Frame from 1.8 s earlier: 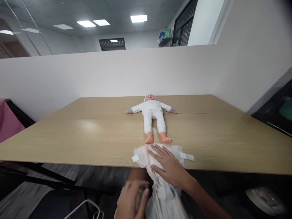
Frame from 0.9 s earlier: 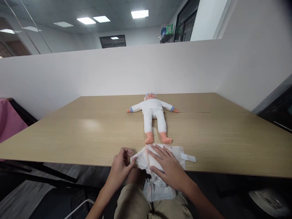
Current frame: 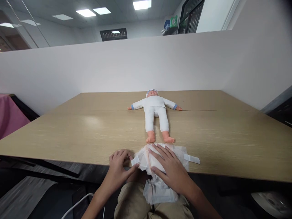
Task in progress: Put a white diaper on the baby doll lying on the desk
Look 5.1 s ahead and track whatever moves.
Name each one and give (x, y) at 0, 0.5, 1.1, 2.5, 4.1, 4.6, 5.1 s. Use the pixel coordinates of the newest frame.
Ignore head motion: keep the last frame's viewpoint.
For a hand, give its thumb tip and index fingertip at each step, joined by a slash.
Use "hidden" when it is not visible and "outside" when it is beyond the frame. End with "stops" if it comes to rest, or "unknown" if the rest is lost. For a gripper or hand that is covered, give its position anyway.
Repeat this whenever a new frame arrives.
baby doll in white outfit: (155, 108) (155, 108) (155, 108) (155, 108) (161, 93) (158, 96) (152, 104)
white diaper: (161, 172) (161, 171) (160, 170) (161, 169) (154, 128) (154, 123) (155, 122)
left hand: (138, 164)/(131, 161) (131, 160)/(127, 157) (122, 156)/(123, 156) (128, 147)/(127, 145) (157, 100)/(157, 94) (157, 102)/(161, 94) (151, 120)/(156, 113)
right hand: (152, 167)/(148, 151) (152, 167)/(148, 151) (152, 167)/(148, 151) (153, 167)/(148, 151) (147, 118)/(145, 112) (156, 112)/(154, 113) (165, 116)/(159, 111)

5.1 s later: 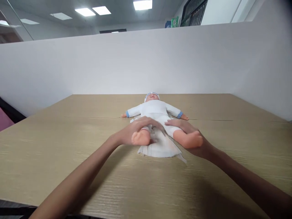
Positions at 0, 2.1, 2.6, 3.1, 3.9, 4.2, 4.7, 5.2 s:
baby doll in white outfit: (155, 114) (156, 132) stops
white diaper: (161, 145) (157, 117) (157, 127) (160, 133) (158, 136) (158, 136) (156, 129) (154, 133)
right hand: (175, 134)/(166, 124) (163, 106)/(162, 110) (165, 115)/(164, 118) (180, 132)/(185, 131) (168, 116)/(173, 121) (164, 119)/(165, 119) (170, 132)/(165, 119) (144, 120)/(144, 118)

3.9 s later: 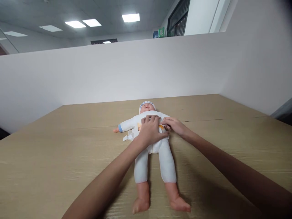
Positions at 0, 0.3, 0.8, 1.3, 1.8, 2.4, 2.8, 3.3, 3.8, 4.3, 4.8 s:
white diaper: (153, 144) (153, 143) (151, 136) (149, 141) (150, 142) (151, 142) (151, 143) (150, 142) (151, 146) (148, 141) (151, 141)
left hand: (169, 133)/(162, 122) (165, 134)/(161, 119) (136, 132)/(136, 126) (127, 138)/(125, 140) (125, 134)/(127, 137) (125, 135)/(125, 135) (124, 135)/(124, 135) (125, 135)/(124, 138) (125, 130)/(124, 136) (138, 121)/(136, 127) (143, 119)/(144, 124)
right hand: (161, 122)/(167, 126) (158, 125)/(159, 125) (165, 139)/(159, 125) (138, 128)/(138, 126) (136, 131)/(136, 127) (129, 133)/(129, 135) (129, 130)/(129, 133) (131, 127)/(129, 127) (135, 137)/(136, 139) (141, 129)/(147, 127) (143, 123)/(149, 128)

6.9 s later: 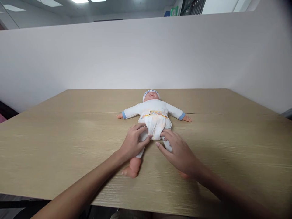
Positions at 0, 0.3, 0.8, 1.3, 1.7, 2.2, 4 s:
baby doll in white outfit: (154, 119) (154, 119) (154, 119) (154, 119) (154, 119) (155, 120) outside
white diaper: (154, 125) (154, 125) (154, 125) (155, 125) (154, 125) (156, 125) outside
left hand: (152, 136)/(149, 136) (152, 135)/(147, 132) (150, 134)/(142, 128) (149, 129)/(148, 132) (148, 130)/(145, 132) (138, 116)/(133, 109) outside
right hand: (158, 142)/(160, 140) (159, 138)/(162, 136) (163, 134)/(166, 135) (161, 132)/(163, 134) (162, 132)/(165, 134) (172, 114)/(175, 107) outside

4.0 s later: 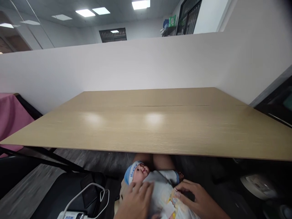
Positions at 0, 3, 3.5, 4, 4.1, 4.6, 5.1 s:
baby doll in white outfit: (160, 196) hidden hidden (151, 195) (151, 195) (141, 197) (173, 191)
white diaper: (179, 208) hidden hidden (164, 159) (164, 159) (164, 159) hidden

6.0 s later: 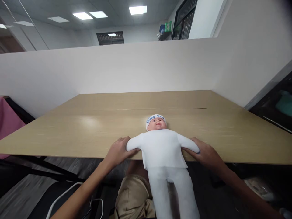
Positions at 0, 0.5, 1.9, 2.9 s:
baby doll in white outfit: (164, 163) (158, 132) (154, 108) (154, 108)
left hand: (138, 148)/(131, 146) (139, 124)/(132, 123) (133, 109)/(130, 107) (128, 105)/(128, 108)
right hand: (185, 147)/(188, 146) (172, 124)/(176, 123) (173, 109)/(177, 106) (178, 106)/(179, 107)

